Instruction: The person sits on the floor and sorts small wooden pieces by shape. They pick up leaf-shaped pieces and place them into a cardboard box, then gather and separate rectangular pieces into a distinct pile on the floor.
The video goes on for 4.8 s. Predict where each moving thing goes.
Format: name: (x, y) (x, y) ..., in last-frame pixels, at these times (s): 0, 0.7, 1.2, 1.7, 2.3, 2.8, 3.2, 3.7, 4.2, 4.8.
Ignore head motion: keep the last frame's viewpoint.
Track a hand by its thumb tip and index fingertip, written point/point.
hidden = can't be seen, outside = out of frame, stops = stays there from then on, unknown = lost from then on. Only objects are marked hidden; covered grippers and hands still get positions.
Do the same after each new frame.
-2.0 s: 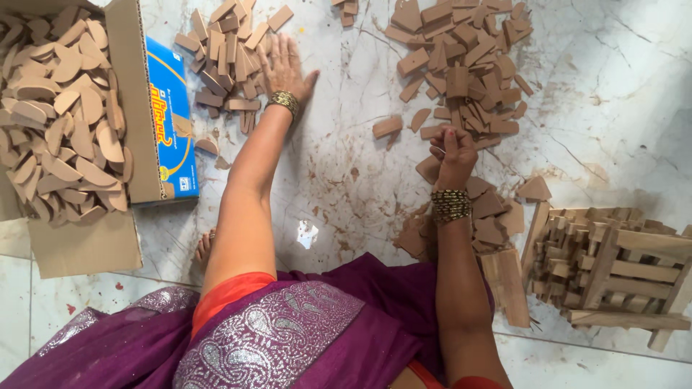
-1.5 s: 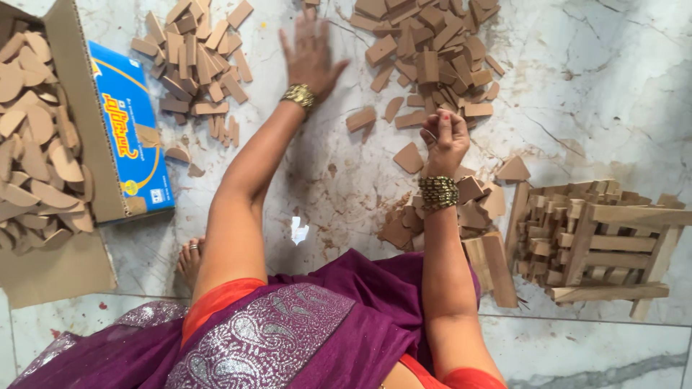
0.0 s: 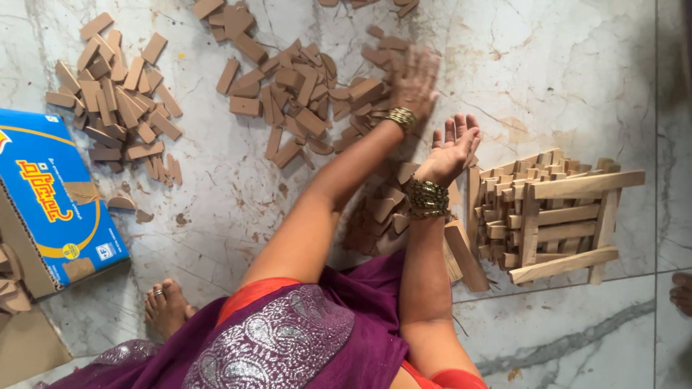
pile of small wooden pieces: (306, 97) (272, 117) (269, 109) (264, 99) (276, 131) (289, 132) (292, 135) (297, 141) (294, 150) (271, 161)
left hand: (439, 93)/(442, 51) (370, 170)/(364, 131) (451, 59)/(449, 11) (361, 6)/outside (335, 70)/(305, 38) (270, 66)/(237, 42) (266, 55)/(223, 17) (271, 116)/(245, 84) (266, 139)/(244, 106) (250, 177)/(213, 156)
right hand: (477, 130)/(471, 117) (469, 123)/(462, 109) (436, 126)/(431, 114) (425, 126)/(421, 114) (424, 116)/(422, 105) (420, 113)/(418, 99) (425, 113)/(419, 100) (418, 108)/(412, 98) (355, 114)/(347, 107) (338, 130)/(340, 113)

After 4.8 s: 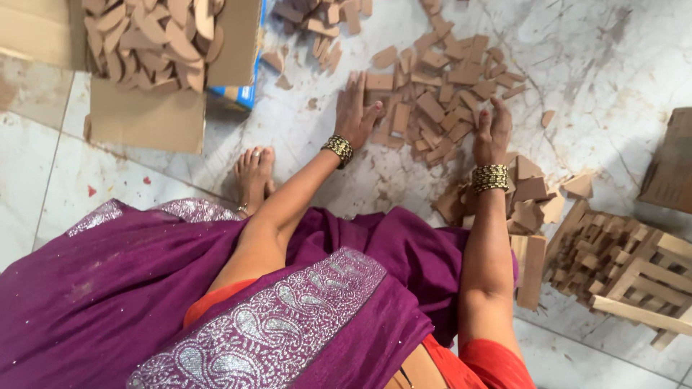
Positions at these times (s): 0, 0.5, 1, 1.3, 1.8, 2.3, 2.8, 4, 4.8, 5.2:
pile of small wooden pieces: (438, 92) (426, 117) (411, 114) (426, 108) (428, 97) stops
handful of rectangular wooden pieces: hidden hidden hidden hidden hidden hidden hidden (440, 112) (425, 109) (567, 97)
flat rectangular wooden piece: hidden hidden hidden hidden (391, 141) (391, 141) (391, 141) (350, 105) hidden hidden
left hand: (384, 103)/(365, 67) (378, 130)/(362, 94) (366, 149)/(360, 113) (358, 156)/(356, 118) (358, 156)/(356, 120) (390, 118)/(385, 97) (370, 136)/(379, 108) (349, 106)/(347, 92) (400, 131)/(390, 89) (368, 161)/(343, 90)
right hand: (486, 105)/(493, 93) (482, 133)/(476, 133) (392, 128)/(407, 101) (388, 126)/(410, 97) (476, 112)/(513, 93) (424, 107)/(441, 95) (430, 109)/(458, 78) (425, 112)/(438, 95) (440, 115)/(435, 91) (583, 71)/(590, 70)

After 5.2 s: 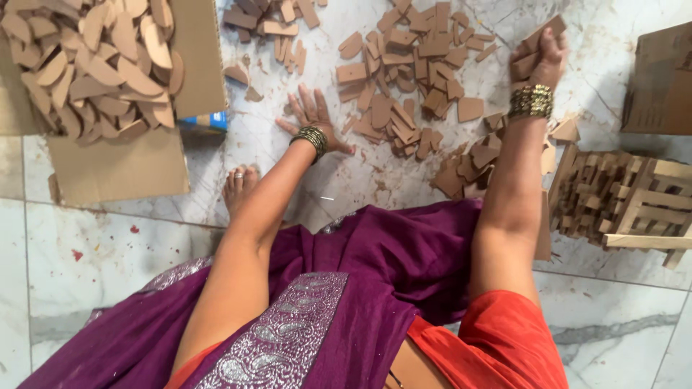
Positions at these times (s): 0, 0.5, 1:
handful of rectangular wooden pieces: (536, 46) (527, 20) (526, 29)
right hand: (548, 18)/(553, 16) (526, 19)/outside (498, 81)/(501, 78)

